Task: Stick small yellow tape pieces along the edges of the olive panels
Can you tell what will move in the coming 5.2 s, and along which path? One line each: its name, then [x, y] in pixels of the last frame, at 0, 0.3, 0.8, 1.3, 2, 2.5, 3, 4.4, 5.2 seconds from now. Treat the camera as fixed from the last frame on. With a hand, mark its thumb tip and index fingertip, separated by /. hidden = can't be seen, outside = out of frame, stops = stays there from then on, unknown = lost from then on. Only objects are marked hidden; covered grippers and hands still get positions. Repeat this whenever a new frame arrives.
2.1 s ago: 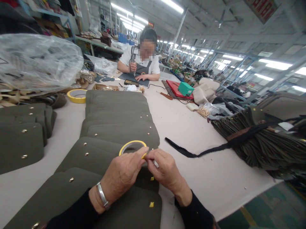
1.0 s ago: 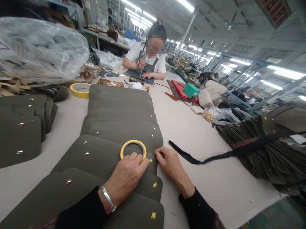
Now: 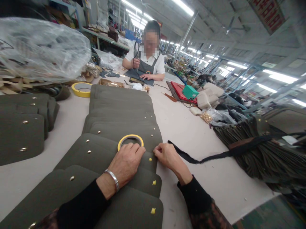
yellow tape roll: [131, 145] [130, 142] [133, 150] [138, 148] [134, 147] [134, 147] [133, 148] [135, 148] [134, 142]
small yellow tape piece: [154, 151] [154, 152] [154, 164] stops
left hand: [140, 153]/[142, 155] [140, 148]/[141, 151] [143, 154]/[150, 144] [145, 157]/[151, 147] [144, 157]/[145, 160] [140, 159]/[144, 162] [139, 158]/[142, 161] [145, 155]/[147, 156] [144, 148]/[144, 151]
right hand: [157, 150]/[155, 156] [156, 150]/[154, 153] [158, 154]/[154, 152] [153, 158]/[147, 160] [158, 145]/[157, 146] [154, 146]/[153, 147] [155, 148]/[152, 150] [154, 157]/[148, 159] [160, 148]/[160, 149]

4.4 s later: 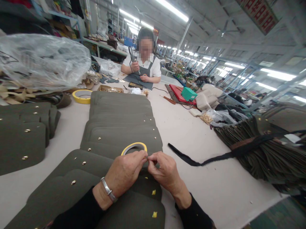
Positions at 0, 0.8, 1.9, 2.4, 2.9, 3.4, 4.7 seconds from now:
yellow tape roll: [134, 153] [133, 146] [135, 145] [139, 145] [138, 146] [140, 147] [134, 148]
small yellow tape piece: hidden [159, 154] [156, 155] [156, 162] stops
small yellow tape piece: hidden hidden hidden hidden hidden [154, 150] [154, 143]
left hand: [144, 160]/[147, 160] [144, 152]/[144, 155] [147, 152]/[147, 154] [148, 153]/[152, 149] [147, 154]/[151, 144] [149, 155]/[150, 159] [145, 154]/[145, 157]
right hand: [153, 161]/[148, 163] [159, 151]/[160, 153] [159, 154]/[156, 157] [159, 157]/[156, 161] [153, 153]/[149, 155] [155, 150]/[155, 152] [156, 143]/[153, 145]

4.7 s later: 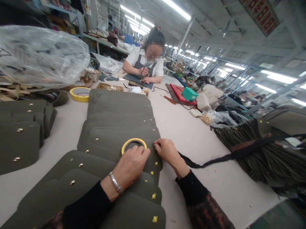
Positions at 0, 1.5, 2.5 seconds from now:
yellow tape roll: [134, 149] [141, 148] [136, 146]
right hand: [156, 144]/[153, 146] [155, 152]/[154, 154] [159, 143]/[160, 138]

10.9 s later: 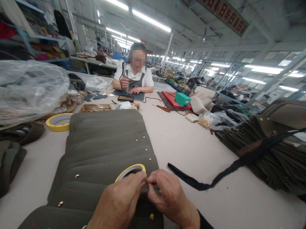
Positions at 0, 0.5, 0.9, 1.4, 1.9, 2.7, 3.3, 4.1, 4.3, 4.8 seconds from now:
yellow tape roll: [131, 176] [126, 170] [126, 170] [125, 171] [122, 172] [126, 172] [124, 173] [123, 169] stops
small yellow tape piece: hidden [152, 162] [148, 160] [148, 159] hidden hidden hidden [146, 184] stops
small yellow tape piece: hidden hidden hidden hidden hidden hidden [140, 174] [148, 158] stops
left hand: [141, 184]/[146, 180] [137, 181]/[141, 183] [134, 184]/[139, 185] [132, 184]/[138, 184] [134, 180]/[136, 183] [137, 180]/[141, 165] [135, 179]/[140, 182] [133, 181]/[136, 183] [133, 179]/[136, 182] [134, 177]/[136, 180]
right hand: [153, 184]/[147, 188] [152, 162]/[152, 165] [151, 160]/[150, 164] [153, 158]/[152, 158] [151, 159]/[150, 162] [144, 178]/[138, 180] [144, 176]/[142, 179] [150, 157]/[148, 160] [152, 156]/[151, 151] [151, 158]/[147, 162]

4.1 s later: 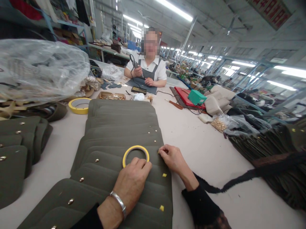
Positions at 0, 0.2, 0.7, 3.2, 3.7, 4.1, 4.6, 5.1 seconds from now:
right hand: [161, 151]/[159, 153] [163, 150]/[163, 145] [162, 151]/[158, 155] unknown

